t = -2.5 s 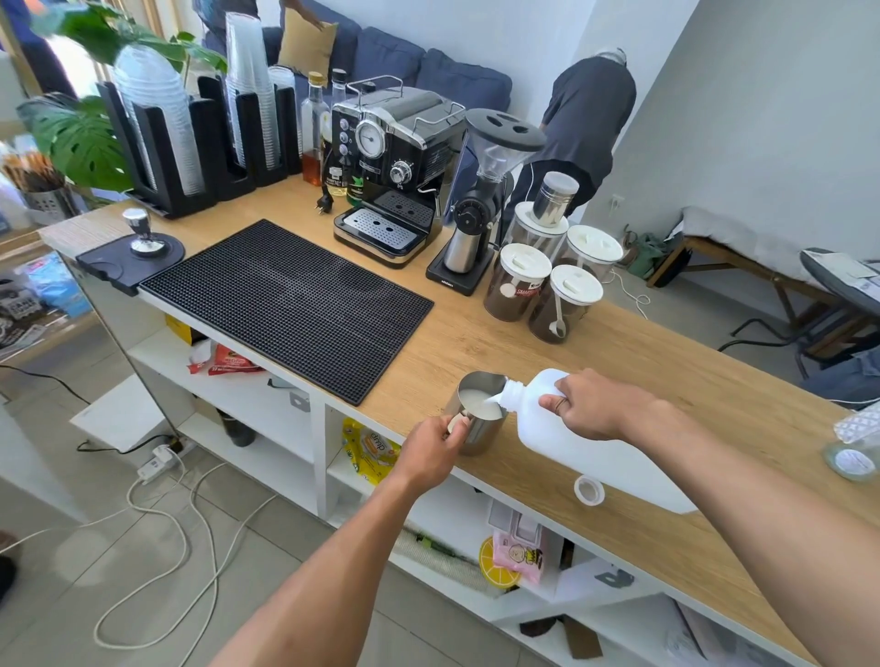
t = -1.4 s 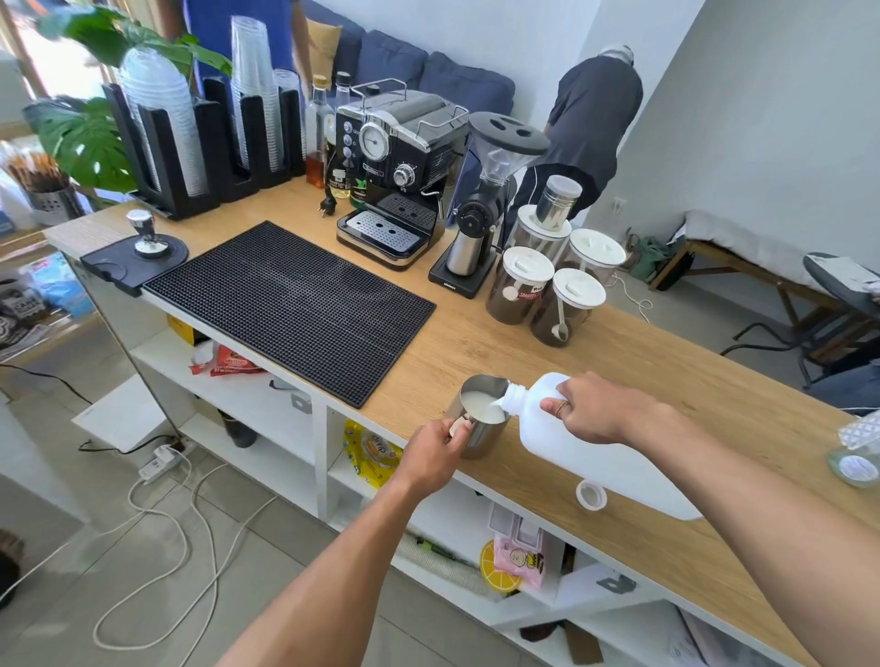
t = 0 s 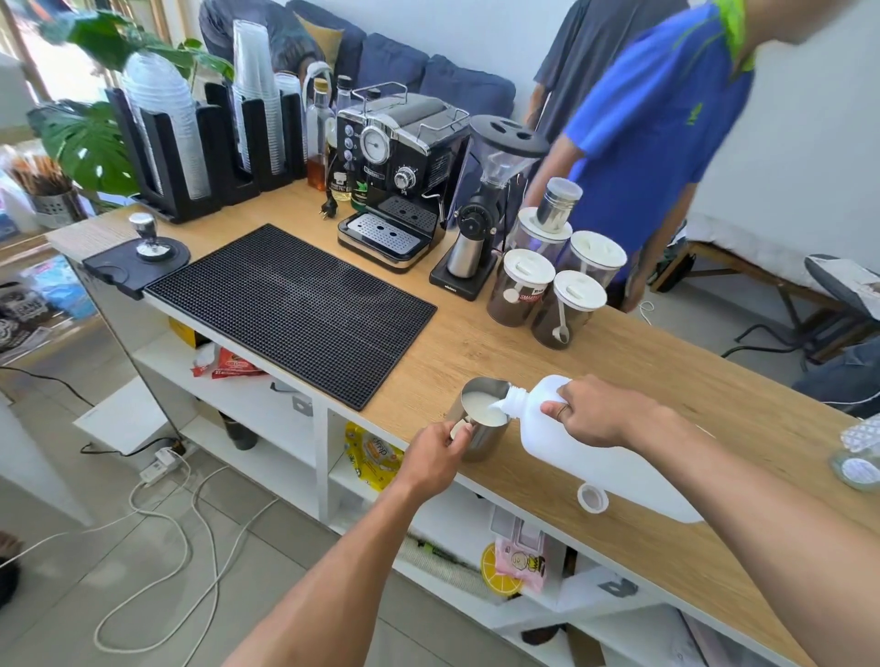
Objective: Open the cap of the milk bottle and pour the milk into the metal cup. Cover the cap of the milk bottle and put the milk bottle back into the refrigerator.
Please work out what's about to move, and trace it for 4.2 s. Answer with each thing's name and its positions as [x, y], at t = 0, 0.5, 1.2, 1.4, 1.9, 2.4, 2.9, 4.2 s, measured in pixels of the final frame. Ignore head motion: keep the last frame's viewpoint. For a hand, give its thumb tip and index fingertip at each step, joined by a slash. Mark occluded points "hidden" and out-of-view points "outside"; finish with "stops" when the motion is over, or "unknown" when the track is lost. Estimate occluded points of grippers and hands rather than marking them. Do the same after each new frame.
white plastic milk bottle: [598, 450] [599, 452] [605, 479] [611, 468] [616, 420] [606, 431] [619, 443] [617, 437]
white bottle cap: [593, 498] [593, 498] [593, 498] [593, 498] [593, 498] [593, 498] [593, 498] [679, 408]
left hand: [467, 423]/[451, 450] [468, 423]/[456, 451] [468, 423]/[450, 450] [471, 424]/[453, 448] [469, 425]/[457, 456] [481, 419]/[468, 401] [632, 450]/[605, 371] [630, 446]/[602, 381]
right hand: [545, 401]/[575, 419] [545, 401]/[574, 422] [563, 397]/[593, 427] [594, 380]/[609, 415] [653, 374]/[637, 404] [643, 400]/[625, 431] [656, 442]/[636, 458] [686, 428]/[700, 392]

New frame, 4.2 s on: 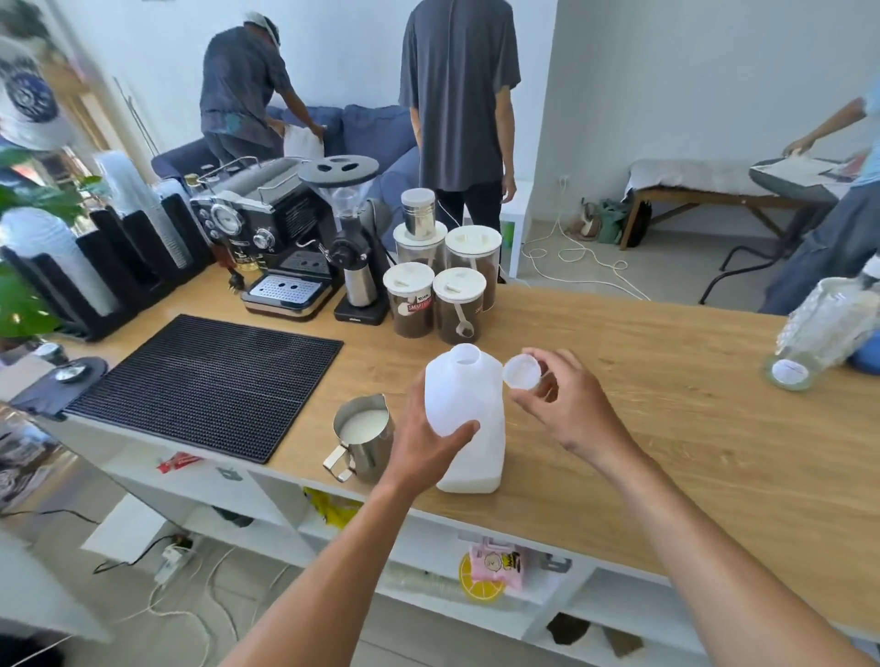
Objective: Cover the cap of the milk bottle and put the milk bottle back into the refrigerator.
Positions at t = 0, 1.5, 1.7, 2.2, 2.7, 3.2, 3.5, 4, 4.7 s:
white plastic milk bottle: [465, 419] [467, 419] [468, 418] [468, 421] [467, 420] [467, 421] [466, 422] [465, 422] [488, 485]
white bottle cap: [521, 373] [465, 351] [466, 352] [465, 356] [465, 356] [463, 356] [462, 356] [466, 356] [516, 389]
left hand: [476, 424]/[441, 370] [480, 423]/[427, 367] [480, 423]/[430, 367] [480, 423]/[427, 368] [479, 424]/[429, 367] [480, 425]/[428, 370] [479, 426]/[429, 369] [479, 429]/[434, 369] [500, 495]/[466, 428]
right hand: [512, 392]/[521, 353] [435, 367]/[476, 348] [457, 365]/[460, 313] [446, 373]/[439, 336] [442, 373]/[448, 340] [437, 360]/[462, 334] [436, 362]/[459, 340] [496, 433]/[497, 419] [524, 486]/[527, 479]

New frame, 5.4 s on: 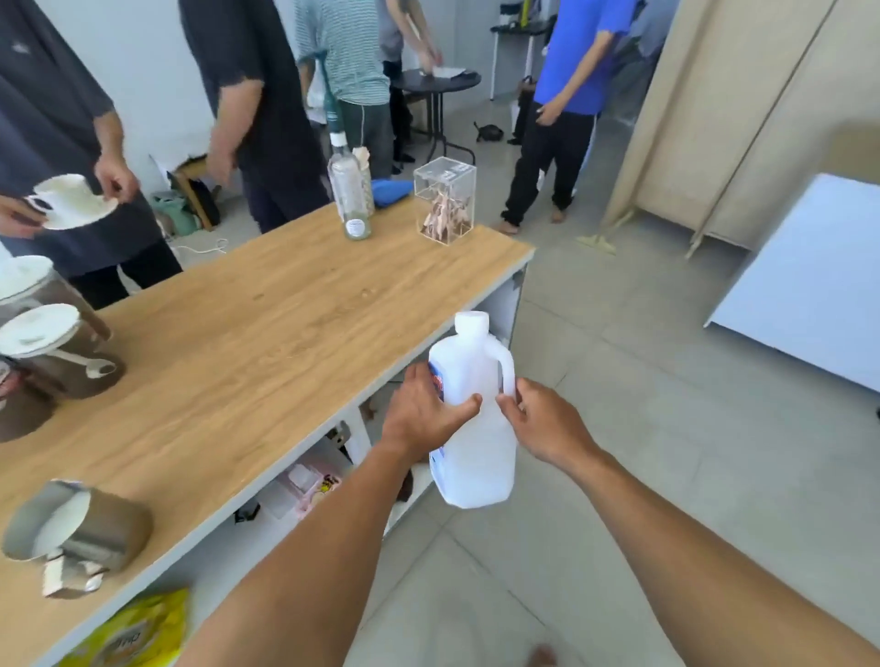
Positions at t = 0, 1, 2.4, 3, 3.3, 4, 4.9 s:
white plastic milk bottle: [472, 415] outside outside hidden hidden hidden hidden
white bottle cap: [472, 322] outside hidden hidden hidden hidden hidden
left hand: [480, 395]/[442, 374] outside unknown
right hand: [503, 393]/[515, 407] outside unknown

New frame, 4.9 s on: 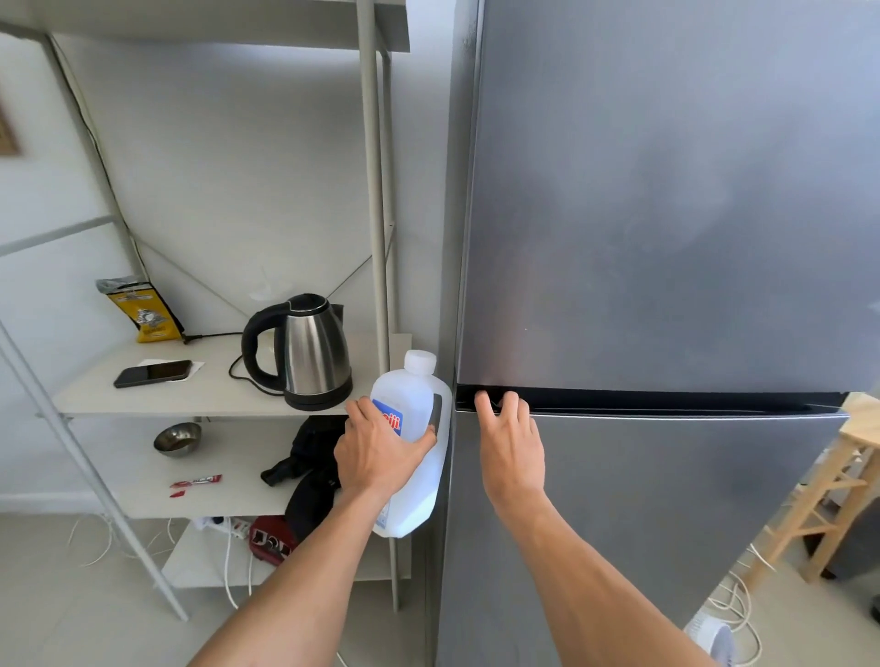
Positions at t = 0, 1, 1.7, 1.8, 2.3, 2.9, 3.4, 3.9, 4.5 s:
white plastic milk bottle: [407, 447] [406, 466] [476, 639] outside outside outside outside outside outside
white bottle cap: [419, 362] [412, 374] [481, 487] [502, 515] [658, 554] [826, 588] outside outside outside
grey lower refrigerator door: [626, 529] [645, 575] outside outside outside outside outside outside outside
left hand: [433, 425]/[374, 409] [434, 447]/[364, 434] [514, 600]/[410, 582] [529, 634]/[427, 614] outside/[557, 647] outside/[694, 660] outside outside outside
right hand: [510, 474]/[490, 416] [532, 486]/[500, 436] [662, 666]/[616, 603] outside/[653, 647] outside outside outside outside outside

